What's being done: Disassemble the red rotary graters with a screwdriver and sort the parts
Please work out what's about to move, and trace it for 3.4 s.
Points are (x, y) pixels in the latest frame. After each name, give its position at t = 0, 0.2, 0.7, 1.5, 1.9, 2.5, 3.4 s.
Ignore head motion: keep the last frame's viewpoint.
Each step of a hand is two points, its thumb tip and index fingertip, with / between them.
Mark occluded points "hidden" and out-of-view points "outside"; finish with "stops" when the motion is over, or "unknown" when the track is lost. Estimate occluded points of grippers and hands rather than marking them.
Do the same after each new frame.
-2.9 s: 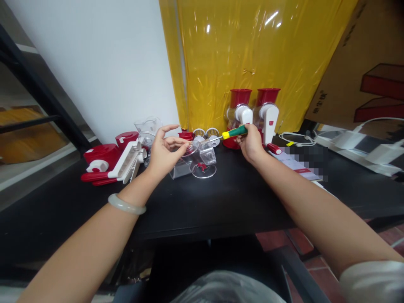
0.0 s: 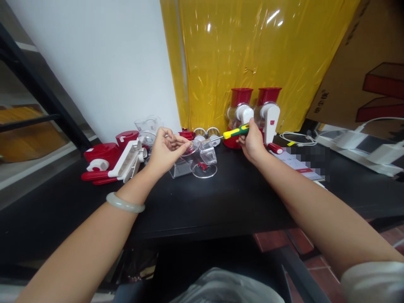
right hand: (248, 114)/(244, 126) (248, 115)/(246, 127) (248, 115)/(247, 125) (245, 116)/(245, 126) (244, 118)/(244, 127) (245, 117)/(245, 127) (244, 121)/(244, 127)

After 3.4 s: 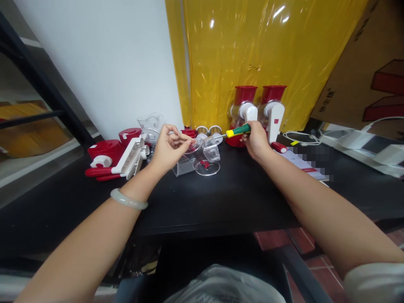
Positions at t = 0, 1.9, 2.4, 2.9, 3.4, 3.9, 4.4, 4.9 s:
right hand: (248, 120)/(247, 126) (248, 117)/(247, 125) (250, 116)/(248, 126) (252, 117)/(248, 124) (258, 113)/(248, 125) (249, 117)/(250, 126) (252, 117)/(249, 126) (247, 118)/(249, 126)

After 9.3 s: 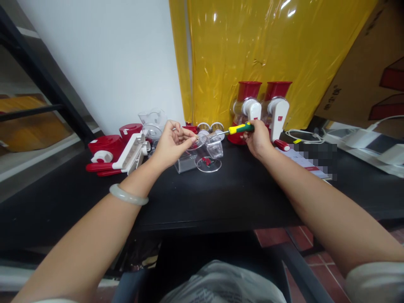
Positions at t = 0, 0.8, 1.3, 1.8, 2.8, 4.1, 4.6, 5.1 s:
left hand: (196, 141)/(179, 132) (196, 140)/(180, 131) (195, 138)/(180, 131) (197, 138)/(183, 129) (198, 136)/(189, 130) (196, 138)/(190, 131) (183, 124)/(182, 124) (192, 133)/(183, 126)
right hand: (250, 117)/(251, 123) (251, 116)/(253, 122) (249, 113)/(251, 123) (257, 110)/(251, 122) (254, 112)/(251, 122) (248, 117)/(249, 124) stops

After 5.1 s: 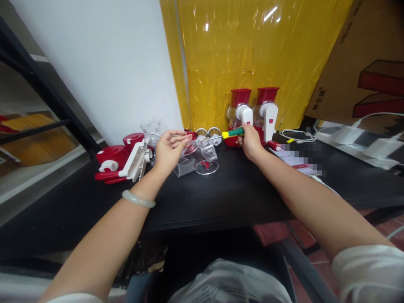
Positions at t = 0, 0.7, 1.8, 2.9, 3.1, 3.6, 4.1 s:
left hand: (190, 140)/(182, 135) (185, 134)/(185, 129) (192, 142)/(190, 130) (204, 163)/(195, 140) stops

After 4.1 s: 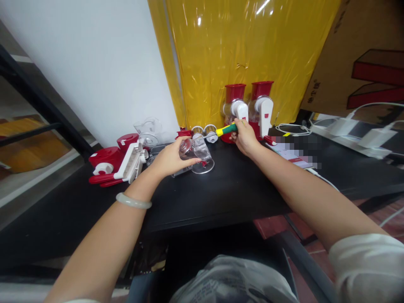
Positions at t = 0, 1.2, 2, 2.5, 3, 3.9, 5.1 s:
right hand: (233, 116)/(235, 124) (234, 114)/(236, 124) (236, 115)/(237, 123) (239, 111)/(239, 123) (242, 112)/(240, 121) (237, 117)/(240, 121) (240, 116)/(240, 122)

